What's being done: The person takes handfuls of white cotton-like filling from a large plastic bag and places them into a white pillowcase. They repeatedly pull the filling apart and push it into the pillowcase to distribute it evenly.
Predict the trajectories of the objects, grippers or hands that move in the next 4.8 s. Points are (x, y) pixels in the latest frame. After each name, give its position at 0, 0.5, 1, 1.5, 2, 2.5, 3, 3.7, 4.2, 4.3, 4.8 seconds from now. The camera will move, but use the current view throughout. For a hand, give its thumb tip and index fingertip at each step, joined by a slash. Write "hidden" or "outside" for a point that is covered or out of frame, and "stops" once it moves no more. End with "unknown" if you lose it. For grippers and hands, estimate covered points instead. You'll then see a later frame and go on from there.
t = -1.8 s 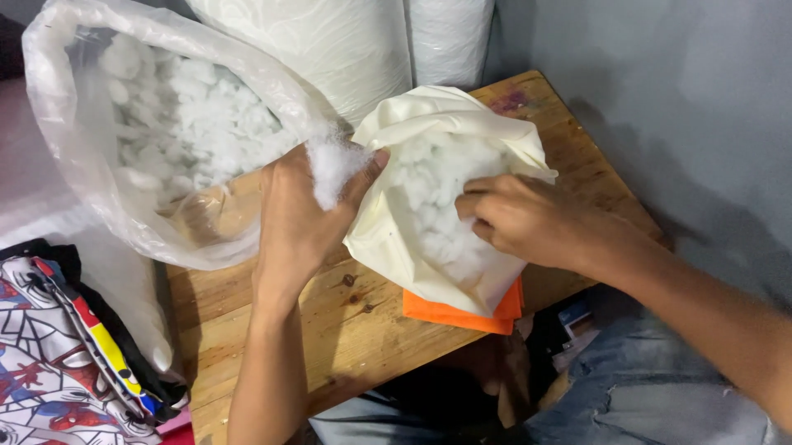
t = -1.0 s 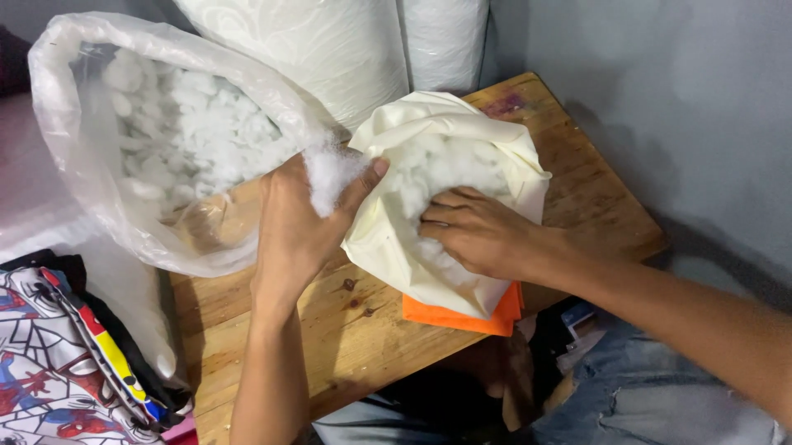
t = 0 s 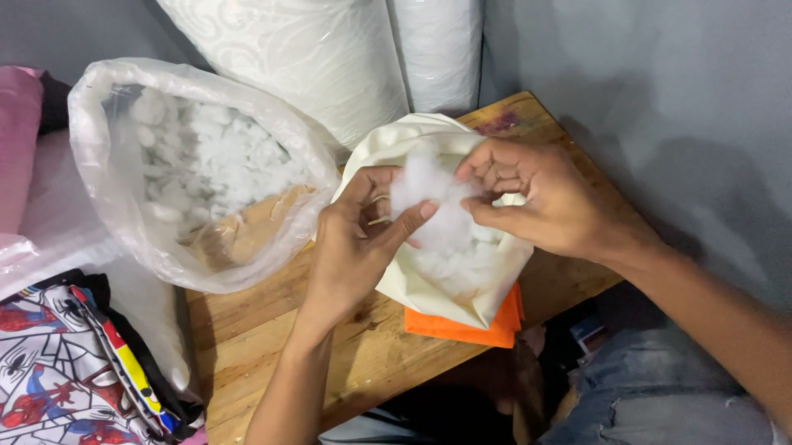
handful of white fiber filling: (428, 193) (430, 212) (414, 206) (412, 206) (337, 202) (403, 204) (419, 197) (419, 201) (407, 191) (409, 192) (411, 201)
left hand: (433, 208)/(415, 185) (437, 225)/(440, 213) (431, 211)/(424, 227) (421, 206)/(398, 237) (347, 179)/(344, 221) (404, 199)/(417, 198) (412, 192)/(412, 190) (421, 214)/(426, 188) (405, 198)/(402, 179) (409, 198)/(406, 181) (429, 207)/(413, 190)
right hand: (463, 215)/(458, 188) (458, 206)/(450, 193) (448, 222)/(443, 204) (463, 216)/(449, 199) (493, 204)/(481, 190) (462, 233)/(446, 150) (458, 205)/(463, 173) (454, 210)/(454, 198) (460, 222)/(467, 176) (462, 207)/(465, 189) (459, 211)/(429, 163)

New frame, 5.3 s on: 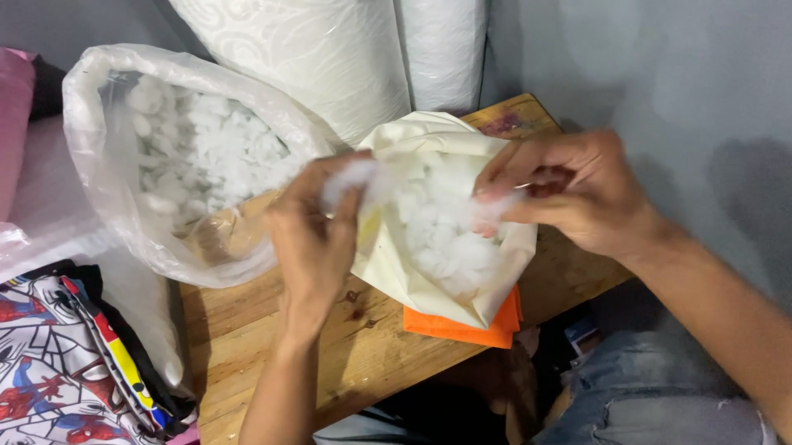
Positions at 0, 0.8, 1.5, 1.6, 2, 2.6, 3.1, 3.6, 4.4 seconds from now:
handful of white fiber filling: (354, 182) (349, 186) (426, 200) (424, 206) (407, 195) (438, 202) (260, 159) (353, 182) (361, 194)
left hand: (361, 188)/(367, 161) (371, 178)/(379, 156) (442, 224)/(431, 173) (425, 206)/(430, 189) (387, 181)/(391, 167) (436, 220)/(442, 175) (268, 168)/(264, 133) (335, 191)/(365, 155) (368, 199)/(364, 166)
right hand: (492, 216)/(489, 192) (467, 194)/(453, 183) (461, 213)/(457, 202) (457, 221)/(458, 209) (455, 235)/(454, 197) (459, 206)/(455, 196) (486, 266)/(473, 253) (457, 192)/(453, 176) (428, 211)/(422, 192)

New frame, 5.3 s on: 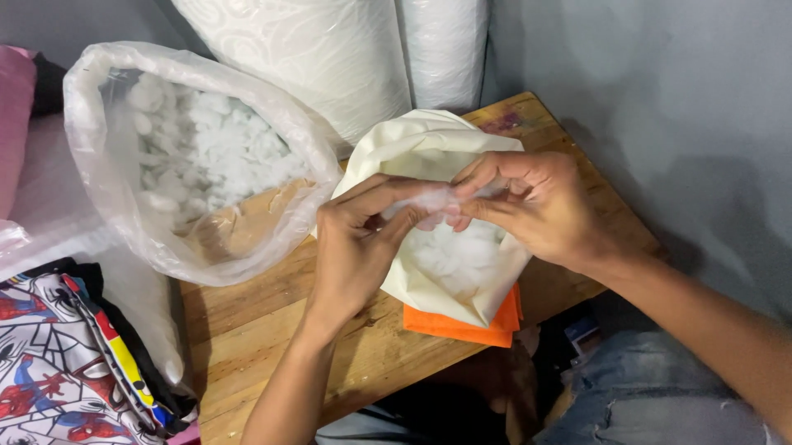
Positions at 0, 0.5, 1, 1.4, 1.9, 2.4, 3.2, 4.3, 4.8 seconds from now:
handful of white fiber filling: (433, 201) (366, 191) hidden hidden hidden hidden hidden hidden hidden
left hand: (433, 206)/(439, 176) (368, 195)/(373, 167) (403, 286)/(428, 283) (424, 253)/(421, 245) (370, 237)/(359, 203) (154, 177)/(152, 175) (213, 220)/(192, 187) (252, 220)/(255, 192) (237, 216)/(213, 168)
right hand: (454, 216)/(453, 199) (474, 259)/(474, 255) (509, 192)/(505, 181) (520, 206)/(494, 203) (475, 220)/(475, 212) (464, 210)/(457, 206) (473, 235)/(457, 228) (469, 247)/(452, 242) (475, 252)/(456, 237)

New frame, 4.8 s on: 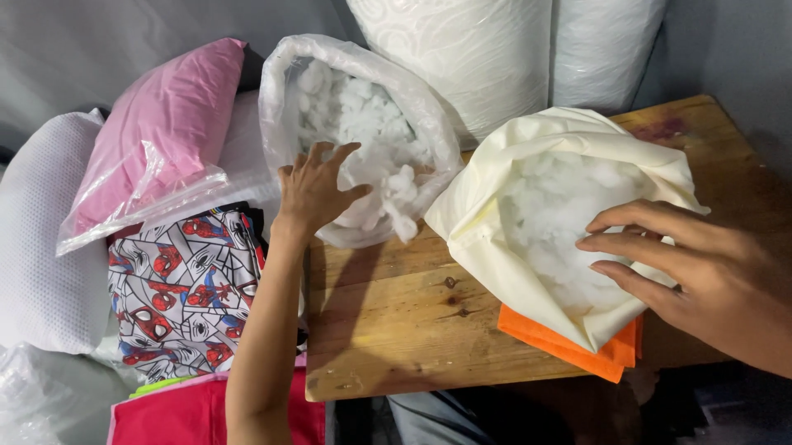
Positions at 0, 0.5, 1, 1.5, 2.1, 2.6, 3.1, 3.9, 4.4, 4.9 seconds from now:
handful of white fiber filling: hidden (340, 198) (281, 158) (248, 122) (550, 193) (572, 206) (431, 202) (544, 207) (548, 197) (530, 201)
left hand: (367, 191)/(356, 146) (342, 209)/(347, 188) (286, 165)/(286, 149) (249, 139)/(226, 132) (559, 220)/(511, 199) (566, 235)/(537, 207) (483, 219)/(435, 202) (510, 217)/(521, 200) (564, 210)/(529, 207) (527, 202)/(491, 201)
right hand: (602, 267)/(583, 246) (603, 272)/(582, 254) (592, 275)/(569, 258) (587, 276)/(563, 256) (575, 227)/(575, 201) (602, 233)/(616, 196) (707, 135)/(722, 124) (627, 194)/(671, 179) (608, 219)/(621, 203) (619, 197)/(620, 180)

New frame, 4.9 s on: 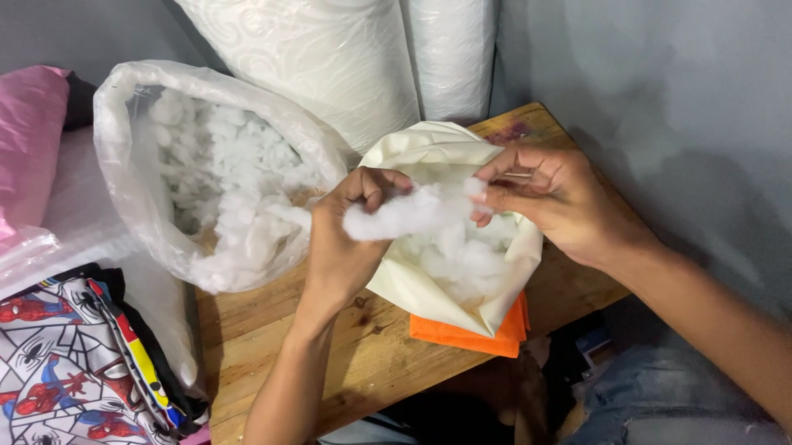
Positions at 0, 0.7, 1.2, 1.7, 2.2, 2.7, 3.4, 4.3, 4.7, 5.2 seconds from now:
handful of white fiber filling: (408, 213) (426, 265) (411, 258) (412, 226) (406, 218) (279, 184) (408, 224) (434, 220) (435, 220) (430, 208)
left hand: (405, 214)/(371, 219) (398, 249)/(414, 249) (414, 236)/(400, 241) (442, 248)/(415, 197) (444, 228)/(441, 189) (310, 152)/(304, 146) (437, 210)/(433, 191) (454, 235)/(450, 190) (426, 203)/(431, 206) (403, 197)/(421, 182)
right hand: (481, 197)/(479, 182) (475, 186)/(447, 170) (482, 186)/(468, 180) (446, 235)/(436, 217) (450, 228)/(444, 212) (473, 226)/(475, 218) (458, 249)/(453, 199) (462, 214)/(459, 201) (461, 226)/(456, 207) (457, 227)/(458, 220)

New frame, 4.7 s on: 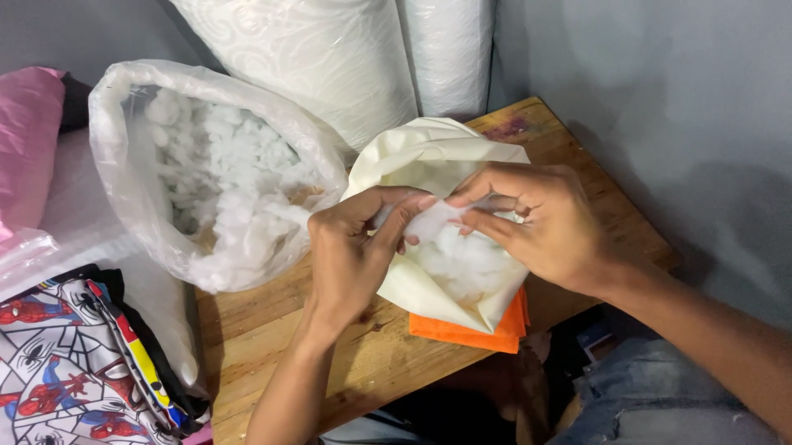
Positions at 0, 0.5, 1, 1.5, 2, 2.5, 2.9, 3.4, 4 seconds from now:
handful of white fiber filling: (431, 219) (426, 206) (378, 205) (412, 208) (420, 206) (384, 182) hidden hidden hidden
left hand: (421, 202)/(426, 205) (399, 195)/(416, 181) (385, 213)/(392, 178) (414, 216)/(420, 199) (409, 204)/(418, 186) (367, 181)/(373, 162) (410, 218)/(410, 218) (419, 220)/(412, 215) (278, 193)/(260, 164)
right hand: (457, 224)/(452, 205) (453, 225)/(453, 218) (482, 192)/(481, 180) (470, 185)/(454, 191) (449, 216)/(443, 205) (500, 198)/(497, 183) (513, 194)/(514, 187) (529, 188)/(507, 189) (510, 181)/(502, 169)

